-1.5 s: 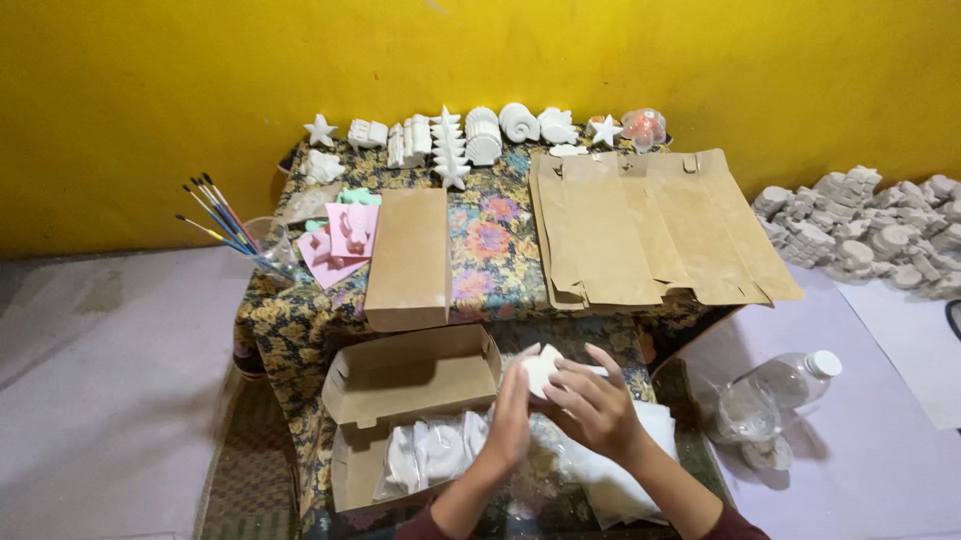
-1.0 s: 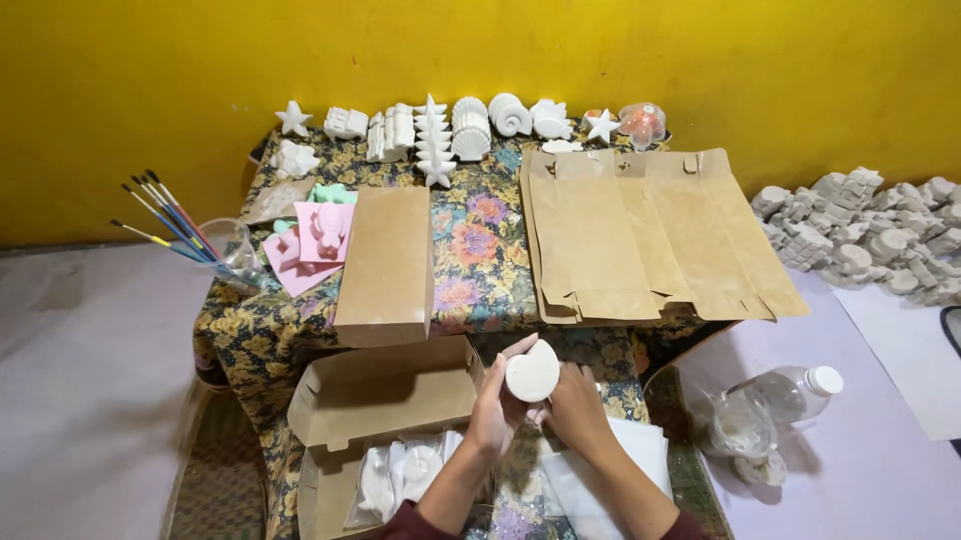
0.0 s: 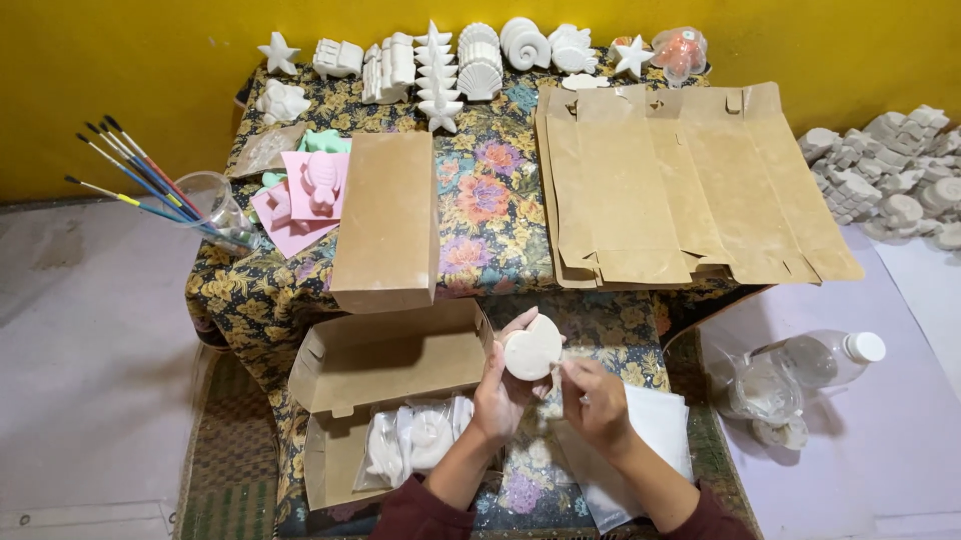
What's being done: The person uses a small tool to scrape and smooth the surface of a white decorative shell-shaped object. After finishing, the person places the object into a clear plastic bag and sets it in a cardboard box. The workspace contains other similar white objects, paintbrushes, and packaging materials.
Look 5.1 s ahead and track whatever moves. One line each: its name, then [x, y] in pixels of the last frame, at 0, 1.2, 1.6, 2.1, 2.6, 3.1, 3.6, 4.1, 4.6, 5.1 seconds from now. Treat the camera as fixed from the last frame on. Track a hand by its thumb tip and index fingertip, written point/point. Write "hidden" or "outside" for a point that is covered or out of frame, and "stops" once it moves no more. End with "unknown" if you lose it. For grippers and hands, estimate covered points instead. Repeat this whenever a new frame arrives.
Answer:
white plaster spiral shell: [532, 349] [524, 368] [528, 371] [538, 377] [530, 360] [537, 366] [533, 364] [526, 356] [534, 365] [536, 368]
small thin scraping tool: [565, 364] [569, 386] [566, 386] [586, 359] [590, 352] [573, 374] [573, 379] [594, 411] [564, 372] [568, 378]
left hand: [494, 343]/[533, 314] [481, 339]/[545, 343] [492, 338]/[548, 340] [498, 340]/[544, 334] [537, 355]/[537, 345] [534, 348]/[546, 357] [536, 348]/[546, 359] [527, 345]/[531, 360] [529, 352]/[541, 339] [536, 354]/[550, 335]
right hand: [561, 375]/[567, 371] [558, 387]/[556, 381] [558, 398]/[548, 395] [569, 379]/[563, 327] [593, 364]/[589, 347] [568, 375]/[567, 374] [571, 383]/[569, 385] [578, 403]/[577, 402] [572, 375]/[561, 374] [575, 376]/[565, 375]

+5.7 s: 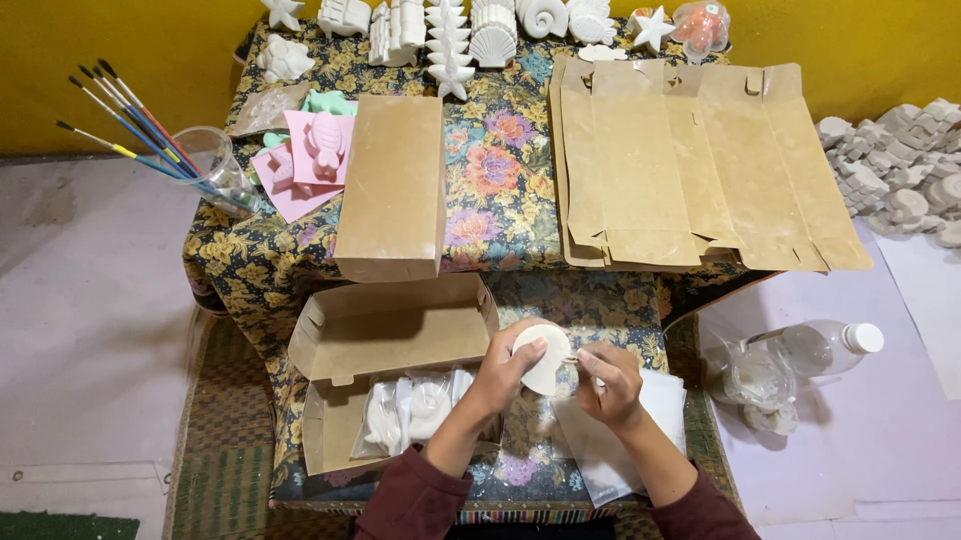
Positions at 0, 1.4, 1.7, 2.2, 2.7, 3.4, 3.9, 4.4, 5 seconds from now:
white plaster spiral shell: [542, 355] [536, 327] [538, 339] [549, 355] [561, 379] [553, 332] [532, 335] [563, 368] [562, 389]
small thin scraping tool: [578, 360] [578, 331] [581, 351] [586, 357] [591, 359] [620, 342] [588, 353] stops
left hand: [547, 341]/[562, 325] [535, 319]/[544, 332] [538, 326]/[542, 340] [558, 350]/[560, 361] [568, 366]/[570, 371] [567, 331]/[555, 335] [515, 316]/[538, 323] [568, 348]/[571, 364] [575, 370]/[579, 383]
right hand: [579, 361]/[576, 357] [581, 337]/[582, 336] [578, 350]/[576, 348] [589, 356]/[583, 351] [591, 358]/[585, 350] [580, 336]/[586, 303] [581, 357]/[583, 347] [587, 352]/[588, 348] [588, 361]/[585, 356]

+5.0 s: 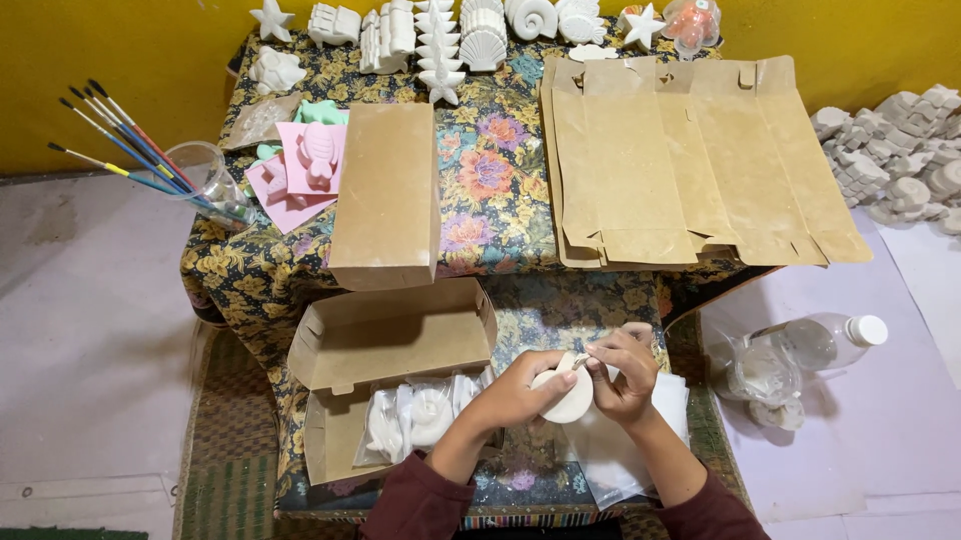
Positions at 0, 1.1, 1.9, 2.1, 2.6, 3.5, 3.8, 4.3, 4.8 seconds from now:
white plaster spiral shell: [563, 390] [561, 358] [564, 325] [569, 331] [565, 331] [556, 362] [550, 346] [536, 349] [537, 351]
small thin scraping tool: [587, 357] hidden [597, 316] [600, 323] [590, 331] [595, 349] [597, 349] [566, 360] [565, 365]
left hand: [575, 371]/[580, 383] [551, 335]/[571, 367] [568, 350]/[563, 314] [572, 357]/[568, 313] [570, 355]/[566, 311] [539, 334]/[551, 323] [544, 338]/[548, 311] [528, 328]/[546, 311] [530, 332]/[536, 318]
right hand: [587, 361]/[585, 356] [553, 355]/[545, 324] [606, 327]/[608, 320] [604, 332]/[607, 332] [591, 335]/[593, 338] [588, 350]/[575, 321] [609, 363]/[597, 338] [566, 365]/[566, 355] [563, 364]/[564, 360]

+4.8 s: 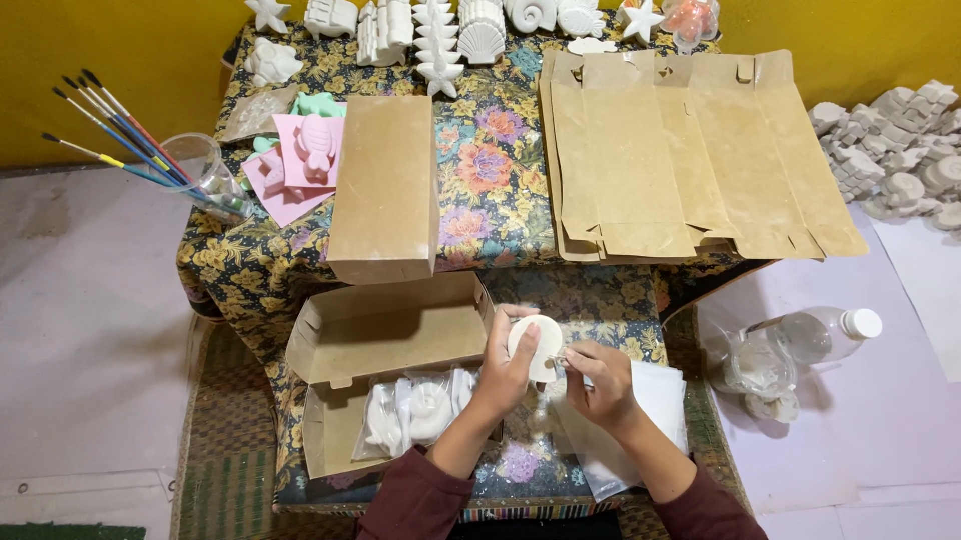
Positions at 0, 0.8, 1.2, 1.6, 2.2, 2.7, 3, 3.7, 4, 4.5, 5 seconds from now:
white plaster spiral shell: [536, 347] [548, 371] [538, 358] [552, 371] [550, 324] [542, 332] [545, 339] [544, 343] [565, 355] [535, 328] [560, 353]
small thin scraping tool: [565, 360] [581, 356] [576, 363] [577, 357] [580, 347] [579, 348] [583, 341] [584, 348] [588, 331] [581, 341] [589, 340]
left hand: [530, 328]/[535, 314] [554, 350]/[560, 337] [537, 337]/[545, 328] [560, 356]/[566, 335] [559, 327]/[557, 330] [543, 322]/[546, 329] [552, 332]/[554, 334] [551, 336]/[554, 334] [579, 368]/[566, 338] [523, 315]/[540, 326] [565, 342]/[570, 350]
right hand: [563, 360]/[563, 356] [586, 357]/[583, 352] [576, 366]/[574, 360] [590, 343]/[576, 330] [581, 344]/[583, 301] [575, 346]/[575, 338] [582, 340]/[584, 335] [582, 346]/[579, 343] [593, 330]/[589, 327] [581, 341]/[583, 339] [587, 339]/[587, 340]

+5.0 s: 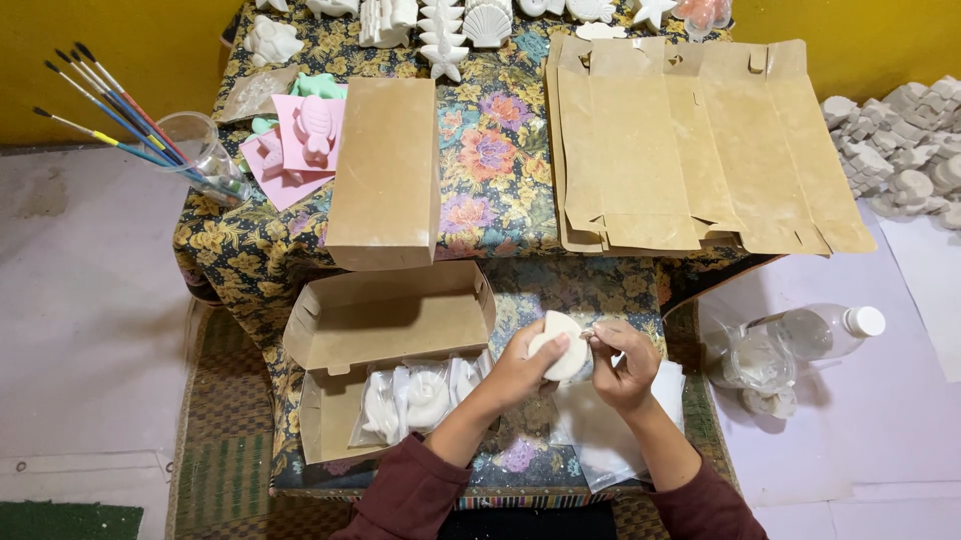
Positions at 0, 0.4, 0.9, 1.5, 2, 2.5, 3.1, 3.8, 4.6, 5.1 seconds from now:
white plaster spiral shell: [560, 345] [561, 363] [560, 370] [558, 340] [557, 313] stops
small thin scraping tool: [590, 333] [590, 339] [587, 343] hidden hidden [591, 312] [591, 312] [589, 312] [570, 329] [573, 321]
left hand: [566, 334]/[571, 342] [572, 350]/[578, 352] [572, 362]/[581, 365] [560, 319]/[567, 348] [564, 324]/[557, 311] [571, 333]/[564, 288] [571, 336]/[567, 292] [569, 338]/[566, 295] [563, 337]/[561, 291] [563, 334]/[557, 289]
right hand: [588, 332]/[588, 333] [586, 340]/[586, 339] [582, 344]/[581, 341] [559, 347]/[555, 310] [570, 326]/[572, 293] [596, 320]/[597, 312] [590, 322]/[592, 323] [593, 321]/[592, 325] [565, 335]/[567, 337] [571, 324]/[573, 325]

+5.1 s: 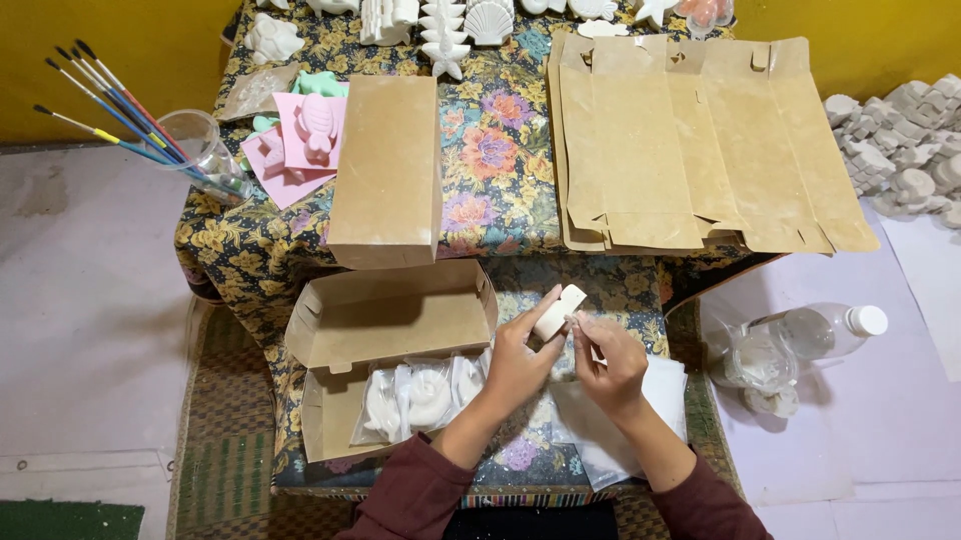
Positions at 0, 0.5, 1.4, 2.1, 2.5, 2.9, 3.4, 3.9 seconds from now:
white plaster spiral shell: [559, 314] [561, 314] [559, 313] [566, 327] [547, 314] [553, 325] [556, 343] [556, 335]
small thin scraping tool: [575, 321] [580, 314] [589, 298] [630, 308] [622, 344] [583, 325] stops
left hand: [565, 334]/[559, 289] [570, 335]/[564, 289] [568, 330]/[563, 292] [566, 322]/[565, 299] [548, 314]/[543, 294] [539, 312]/[543, 297] [553, 319]/[571, 308] [548, 314]/[552, 307]
right hand: [573, 325]/[575, 326] [578, 319]/[580, 321] [590, 304]/[592, 306] [612, 296]/[583, 305] [589, 321]/[576, 318] [584, 326]/[584, 323] [592, 326]/[592, 327] [589, 319]/[589, 323]

